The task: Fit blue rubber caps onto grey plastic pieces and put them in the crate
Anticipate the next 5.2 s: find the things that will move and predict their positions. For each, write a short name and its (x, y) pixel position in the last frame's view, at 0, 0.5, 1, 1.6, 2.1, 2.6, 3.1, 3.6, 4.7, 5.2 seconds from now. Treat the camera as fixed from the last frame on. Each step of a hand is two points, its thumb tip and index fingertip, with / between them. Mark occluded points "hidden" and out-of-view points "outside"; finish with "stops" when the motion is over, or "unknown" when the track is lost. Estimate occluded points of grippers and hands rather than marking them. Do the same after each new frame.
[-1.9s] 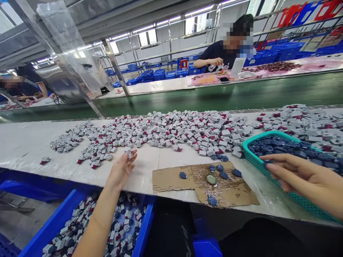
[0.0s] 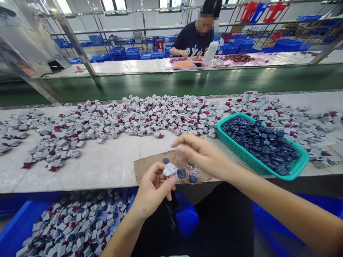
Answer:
grey plastic piece: (170, 171) (171, 180) hidden hidden hidden hidden hidden hidden hidden hidden
grey plastic piece: hidden hidden hidden (139, 129) (134, 137) (145, 151) (142, 159) (147, 163) (164, 173) (162, 181)
blue rubber cap: hidden hidden hidden hidden hidden hidden hidden (192, 159) (175, 175) (172, 187)
left hand: (175, 175)/(171, 176) (177, 185)/(179, 184) unknown
right hand: (172, 151)/(170, 154) (172, 145)/(158, 160) (250, 154)/(252, 146) (249, 148)/(244, 144) (248, 144)/(247, 142) (252, 145)/(247, 144) (250, 141)/(248, 139) (193, 160)/(195, 160) (172, 188)/(177, 179) (169, 204)/(172, 190)

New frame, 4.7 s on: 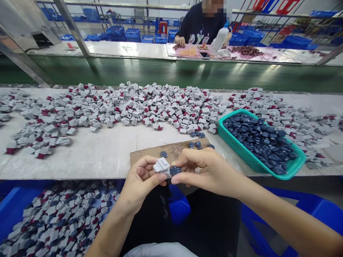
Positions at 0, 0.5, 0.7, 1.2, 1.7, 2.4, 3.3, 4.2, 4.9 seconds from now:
grey plastic piece: (162, 167) (159, 175) (86, 195) hidden hidden hidden hidden hidden hidden
blue rubber cap: (175, 171) (170, 182) (98, 191) hidden hidden hidden hidden hidden hidden
grey plastic piece: (158, 126) (158, 126) (158, 126) (158, 126) (152, 128) (153, 127) (167, 169) (161, 171) (170, 174)
blue rubber cap: hidden hidden hidden hidden hidden (276, 147) (204, 150) (182, 156) (182, 175)
left hand: (169, 173)/(163, 166) (170, 181)/(165, 179) (95, 197)/(91, 189) (152, 135)/(152, 124) (154, 133)/(154, 127) (161, 130)/(154, 119) (175, 175)/(168, 157) (169, 177)/(165, 167) (177, 180)/(174, 177)
right hand: (171, 184)/(177, 175) (166, 200)/(170, 184) (221, 143)/(213, 137) (252, 151)/(253, 150) (274, 155)/(268, 155) (276, 152)/(268, 148) (209, 151)/(201, 150) (183, 156)/(183, 158) (174, 159)/(168, 156)

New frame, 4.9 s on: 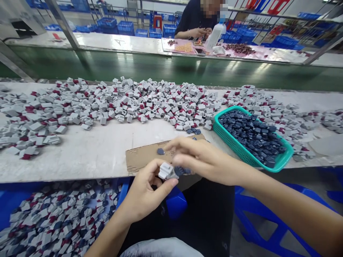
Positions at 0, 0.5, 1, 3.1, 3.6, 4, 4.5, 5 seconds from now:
grey plastic piece: (167, 171) (164, 191) hidden hidden hidden hidden hidden hidden
blue rubber cap: (180, 171) (175, 193) hidden hidden hidden hidden hidden hidden
blue rubber cap: hidden hidden hidden hidden hidden (202, 143) (185, 149) (179, 155)
left hand: (174, 177)/(171, 174) (169, 194)/(171, 189) unknown
right hand: (171, 156)/(165, 153) (166, 144)/(151, 154) (253, 148)/(253, 145) unknown

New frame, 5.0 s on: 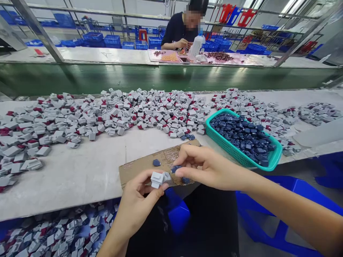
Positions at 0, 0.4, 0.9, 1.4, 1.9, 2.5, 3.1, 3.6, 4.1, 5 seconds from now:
grey plastic piece: (159, 179) (165, 187) hidden hidden hidden hidden hidden hidden hidden hidden
blue rubber cap: (176, 169) (175, 184) hidden hidden hidden hidden hidden hidden hidden hidden
grey plastic piece: hidden hidden hidden (179, 126) (169, 139) (155, 157) (148, 164) (150, 166) (158, 171) (167, 174)
blue rubber cap: hidden hidden hidden hidden (248, 132) (185, 156) (189, 154) (181, 159) (170, 168) (179, 178)
left hand: (167, 183)/(167, 177) (174, 188)/(173, 187) unknown
right hand: (177, 172)/(180, 169) (174, 186)/(182, 186) (236, 140)/(237, 133) (244, 146)/(238, 143) (248, 133)/(237, 130) (186, 158)/(175, 155) (188, 157)/(183, 151) (184, 158)/(184, 159) (171, 172)/(171, 172) (157, 130)/(148, 151)

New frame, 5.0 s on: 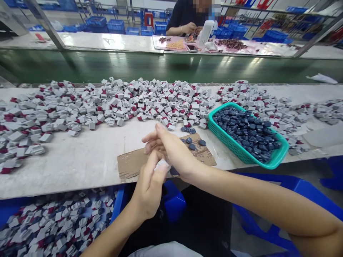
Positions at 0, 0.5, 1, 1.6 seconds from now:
right hand: (153, 121)/(144, 142) (171, 142)/(159, 138) (243, 141)/(242, 144) (249, 141)/(242, 140)

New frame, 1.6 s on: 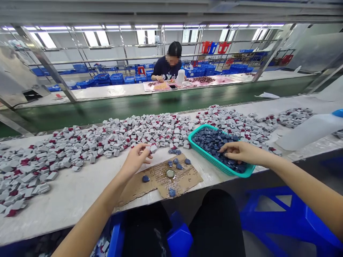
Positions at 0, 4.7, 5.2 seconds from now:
blue rubber cap: hidden (167, 171) (149, 172)
right hand: (223, 155)/(220, 154) (169, 173)/(170, 174) (148, 175)/(150, 172)

